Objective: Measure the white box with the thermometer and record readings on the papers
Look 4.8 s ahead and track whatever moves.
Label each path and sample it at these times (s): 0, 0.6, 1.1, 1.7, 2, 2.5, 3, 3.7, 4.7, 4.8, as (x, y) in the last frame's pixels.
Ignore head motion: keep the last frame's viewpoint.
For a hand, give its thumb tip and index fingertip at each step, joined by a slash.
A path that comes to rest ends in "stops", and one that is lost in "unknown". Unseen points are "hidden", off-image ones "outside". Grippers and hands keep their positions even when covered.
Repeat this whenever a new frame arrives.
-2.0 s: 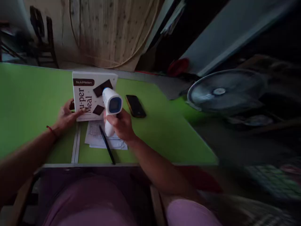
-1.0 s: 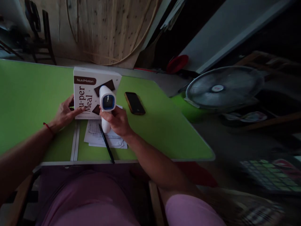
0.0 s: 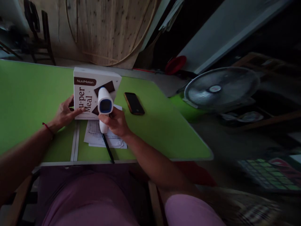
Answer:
white and blue infrared thermometer: (105, 107) (106, 108) (112, 106) (119, 121) (116, 122) (120, 121) stops
black pen: (107, 146) (107, 146) (107, 146) (107, 146) (107, 146) (112, 153) (137, 140) (129, 139) (128, 138) (130, 139)
left hand: (87, 109)/(83, 101) (88, 110)/(83, 102) (85, 108)/(78, 94) (83, 108)/(78, 96) (81, 108)/(81, 97) (82, 111)/(84, 98) (98, 132)/(100, 131) (98, 138)/(99, 139) stops
right hand: (97, 116)/(99, 114) (99, 115)/(103, 114) (113, 116)/(114, 105) (118, 125)/(119, 119) (118, 128)/(115, 122) (112, 136)/(103, 134) (133, 127)/(122, 126) (115, 134)/(117, 138) stops

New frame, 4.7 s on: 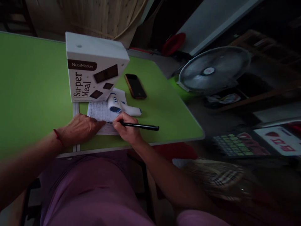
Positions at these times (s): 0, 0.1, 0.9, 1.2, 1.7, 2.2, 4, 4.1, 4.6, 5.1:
white Su-per Meal box: (94, 70) (94, 70) (94, 70) (94, 70) (94, 70) (94, 70) (90, 77) (90, 77) (91, 77) (92, 79)
white and blue infrared thermometer: (121, 107) (121, 107) (121, 107) (121, 107) (121, 107) (121, 107) (121, 107) (121, 107) (115, 106) (137, 100)
black pen: (134, 125) (136, 125) (136, 126) (135, 126) (137, 126) (136, 126) (87, 121) stops
left hand: (96, 126)/(97, 128) (96, 125)/(97, 127) (97, 126)/(97, 128) (96, 125)/(97, 128) (97, 125)/(97, 129) (96, 125)/(97, 127) (79, 96)/(65, 74) (80, 97)/(66, 75) (81, 97)/(69, 76) (82, 95)/(77, 87)
right hand: (113, 121)/(116, 125) (115, 120)/(118, 124) (115, 120)/(118, 125) (115, 121)/(118, 125) (117, 121)/(119, 125) (116, 121)/(118, 125) (100, 118)/(98, 122) (99, 119)/(97, 122) (118, 109)/(115, 99) (124, 108)/(121, 102)

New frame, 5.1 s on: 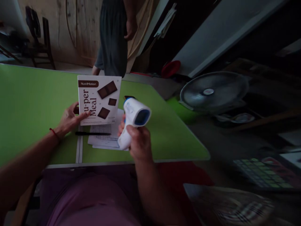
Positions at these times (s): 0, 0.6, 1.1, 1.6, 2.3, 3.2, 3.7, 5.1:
white Su-per Meal box: (98, 100) (103, 101) (102, 101) (103, 100) (104, 99) (104, 98) (104, 98) (108, 96)
white and blue infrared thermometer: (134, 119) (110, 129) (111, 129) (111, 130) stops
left hand: (90, 112)/(86, 106) (94, 115)/(90, 110) (95, 115)/(90, 110) (96, 118)/(88, 109) (97, 118)/(91, 109) (97, 118)/(94, 110) (98, 118)/(93, 110) (99, 120)/(95, 111)
right hand: (124, 125)/(122, 120) (104, 132)/(103, 131) (104, 132)/(104, 132) (103, 132)/(101, 131) (103, 132)/(102, 131) stops

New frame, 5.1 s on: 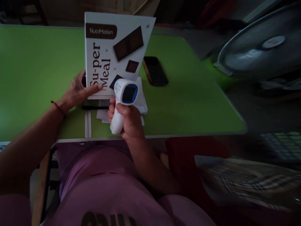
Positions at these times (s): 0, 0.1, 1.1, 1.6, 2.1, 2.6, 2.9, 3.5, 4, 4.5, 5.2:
white Su-per Meal box: (116, 54) (116, 54) (115, 55) (115, 56) (104, 52) (90, 44) (77, 34) (82, 47) stops
white and blue infrared thermometer: (123, 102) (123, 102) (122, 103) (122, 102) (149, 94) (149, 92) (155, 94) (152, 93) (152, 93) (149, 86) (137, 88)
black pen: (96, 107) (96, 107) (96, 107) (96, 107) (96, 107) (96, 107) (100, 105) (177, 95) (168, 99) (165, 95) (132, 116)
stack of written papers: (122, 104) (122, 104) (122, 104) (122, 104) (122, 104) (122, 104) (122, 104) (122, 104) (126, 95) (122, 115) (123, 135)
left hand: (105, 88)/(99, 78) (105, 88)/(100, 79) (104, 88)/(98, 78) (104, 88)/(99, 79) (95, 84)/(89, 68) (87, 75)/(71, 60) (81, 69)/(64, 57) (91, 79)/(59, 37) (108, 112)/(113, 101) (108, 124)/(109, 128) (117, 161)/(120, 142)
right hand: (113, 103)/(112, 102) (113, 103)/(112, 102) (113, 103)/(110, 103) (112, 105)/(110, 102) (144, 105)/(149, 93) (150, 100)/(150, 90) (110, 109)/(110, 112) (154, 93)/(157, 87) (152, 100)/(154, 94) (148, 95)/(152, 88) (122, 115)/(121, 112)

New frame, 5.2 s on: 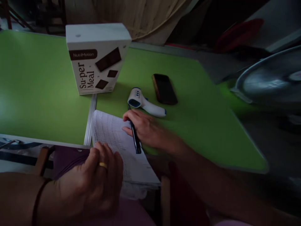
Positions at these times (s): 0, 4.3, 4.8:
black pen: (135, 132) (125, 115) (126, 115)
stack of written papers: (123, 149) (108, 138) (108, 138)
right hand: (125, 127)/(124, 124) (118, 114)/(113, 109) (118, 114)/(114, 108)

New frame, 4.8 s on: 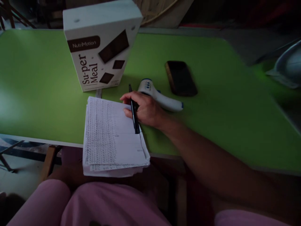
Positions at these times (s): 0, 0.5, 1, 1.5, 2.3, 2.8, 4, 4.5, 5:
black pen: (134, 110) (132, 109) (137, 106) (149, 97) (143, 105) (143, 106) (145, 105) stops
right hand: (125, 109)/(120, 103) (125, 108)/(120, 102) (125, 100)/(120, 94) (119, 102)/(123, 102) (116, 104)/(121, 107) (117, 105)/(121, 107) (118, 104)/(123, 107) stops

